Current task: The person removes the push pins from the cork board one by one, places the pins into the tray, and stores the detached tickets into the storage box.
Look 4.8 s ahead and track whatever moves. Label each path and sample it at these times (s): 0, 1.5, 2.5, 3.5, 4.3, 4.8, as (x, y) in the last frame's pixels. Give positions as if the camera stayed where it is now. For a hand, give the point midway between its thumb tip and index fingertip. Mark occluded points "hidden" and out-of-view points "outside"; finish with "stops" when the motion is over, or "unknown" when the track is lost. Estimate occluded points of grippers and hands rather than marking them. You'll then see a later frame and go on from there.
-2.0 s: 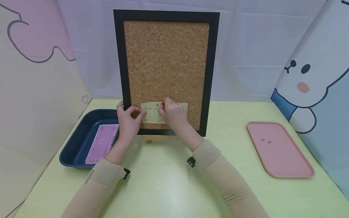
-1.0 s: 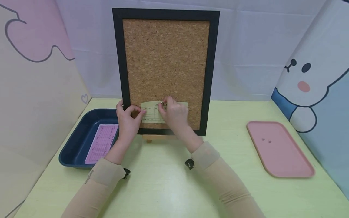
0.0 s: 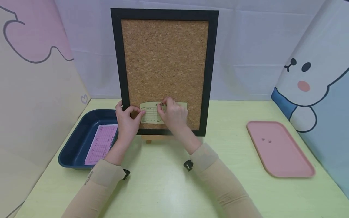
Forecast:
yellow paper ticket: (159, 114) (160, 115) (155, 111) (147, 105) (126, 112) (112, 111)
small metal push pin: (162, 104) (162, 107) (190, 103) (238, 101) (268, 106) (278, 108)
left hand: (142, 112) (141, 113) (131, 113) (123, 110) (102, 98) (90, 93)
right hand: (161, 104) (162, 107) (191, 103) (240, 101) (270, 107) (279, 110)

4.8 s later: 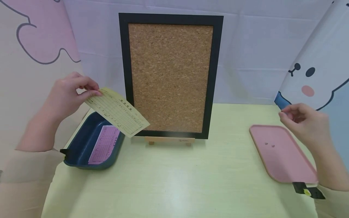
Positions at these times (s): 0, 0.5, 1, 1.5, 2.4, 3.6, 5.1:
yellow paper ticket: (117, 111) (110, 115) (103, 121) (99, 132) (105, 142) (106, 149) (106, 149)
small metal push pin: (281, 112) hidden hidden hidden (270, 143) hidden hidden
left hand: (97, 93) (97, 95) (96, 102) (98, 113) (107, 125) (111, 121) (133, 105)
right hand: (282, 114) (279, 119) (277, 127) (275, 133) (269, 141) (269, 145) (253, 120)

